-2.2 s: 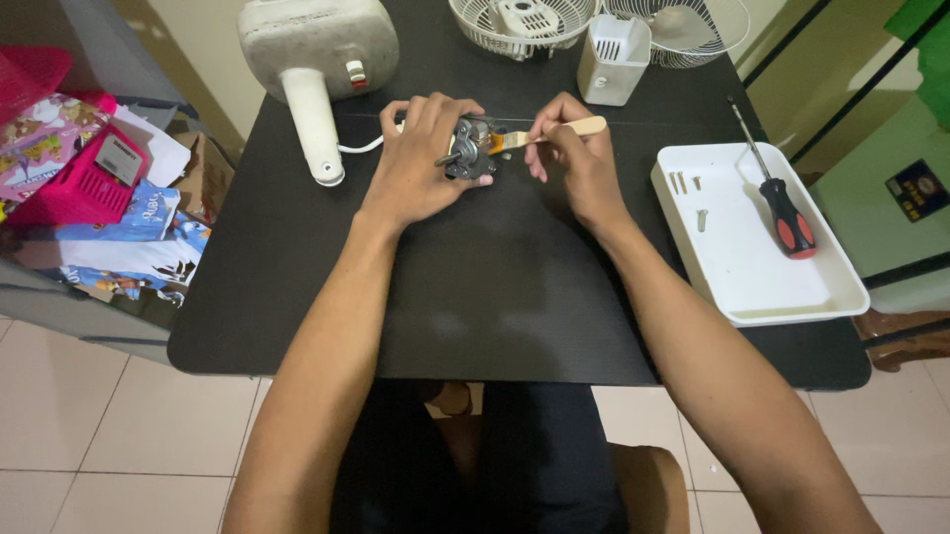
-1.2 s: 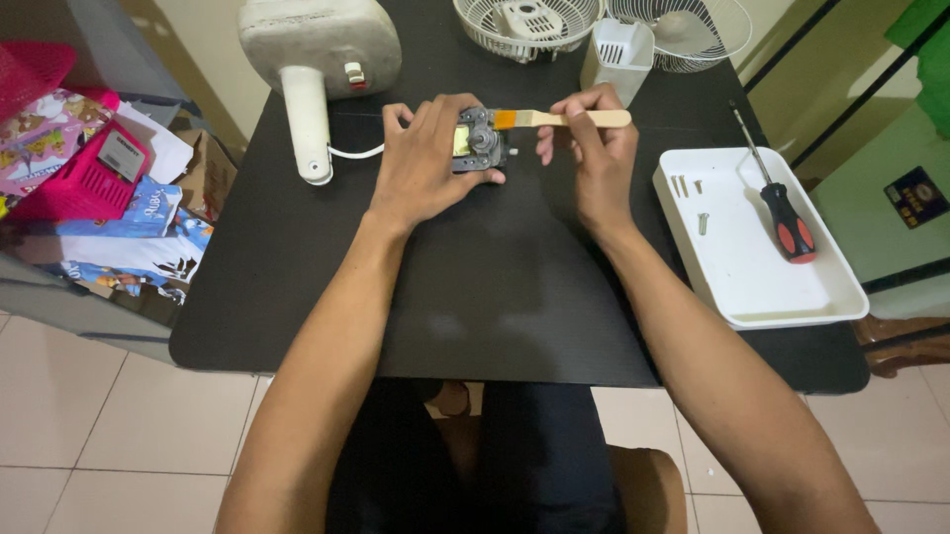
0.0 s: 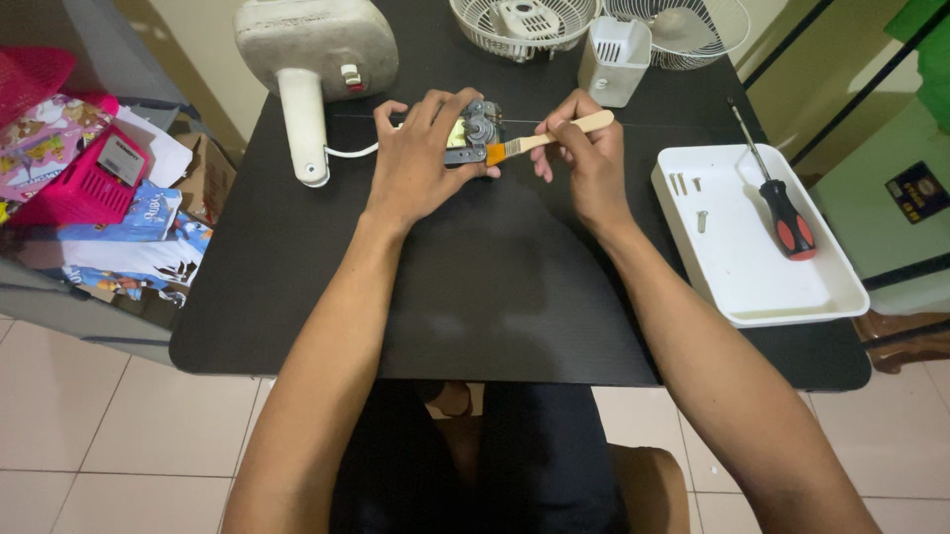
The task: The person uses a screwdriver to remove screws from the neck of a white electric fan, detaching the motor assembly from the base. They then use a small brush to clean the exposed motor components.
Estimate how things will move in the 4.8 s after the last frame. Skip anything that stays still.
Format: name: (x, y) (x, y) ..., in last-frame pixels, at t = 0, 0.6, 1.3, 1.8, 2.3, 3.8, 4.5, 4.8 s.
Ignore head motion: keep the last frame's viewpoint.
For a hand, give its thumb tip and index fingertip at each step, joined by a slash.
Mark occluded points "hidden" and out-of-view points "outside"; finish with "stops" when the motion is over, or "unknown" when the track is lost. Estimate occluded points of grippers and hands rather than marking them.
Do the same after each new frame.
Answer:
small wooden-handled brush with orange bristles: (549, 136) (547, 110) (553, 119) (561, 133) (549, 121) (553, 135) stops
right hand: (557, 117)/(549, 130) (553, 102)/(542, 102) (564, 105)/(546, 115) (571, 109)/(558, 125) (558, 108)/(543, 117) (564, 115)/(547, 131) (560, 115)/(534, 130) (559, 122)/(537, 137)

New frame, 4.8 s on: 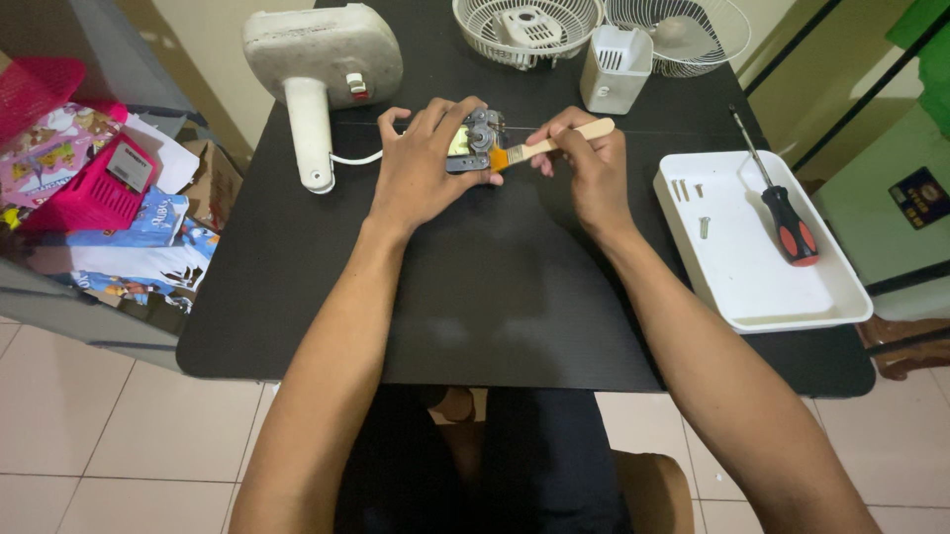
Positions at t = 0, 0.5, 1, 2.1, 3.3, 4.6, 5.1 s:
small wooden-handled brush with orange bristles: (552, 142) (548, 144) (566, 123) (559, 123) (550, 131) (560, 128) (567, 122)
right hand: (560, 128)/(538, 144) (558, 128)/(534, 144) (575, 108)/(552, 116) (566, 107)/(543, 119) (549, 117)/(540, 131) (569, 107)/(546, 128) (582, 96)/(552, 120)

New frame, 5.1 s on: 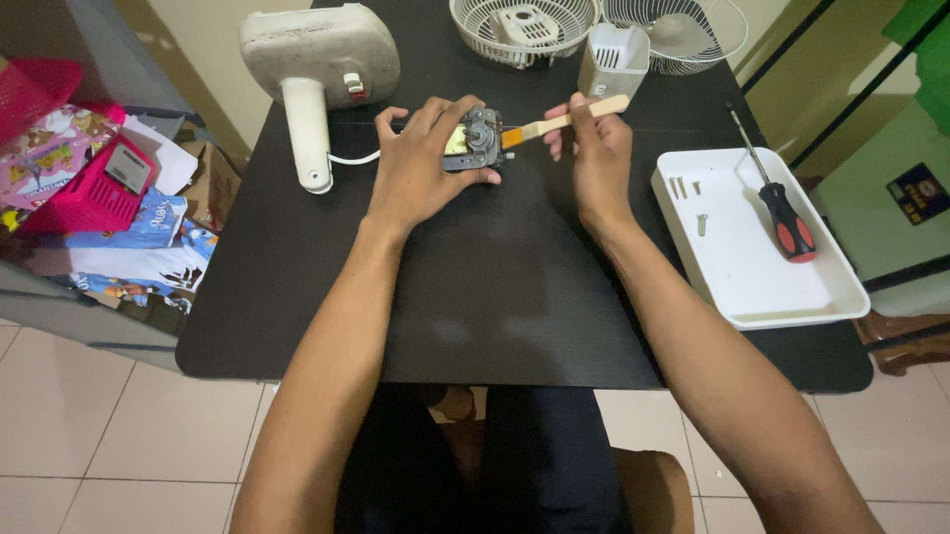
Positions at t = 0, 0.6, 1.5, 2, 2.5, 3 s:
right hand: (579, 95)/(550, 118) (575, 97)/(547, 121) (581, 96)/(550, 119) (562, 106)/(541, 132) (563, 108)/(547, 136) (569, 101)/(542, 123)

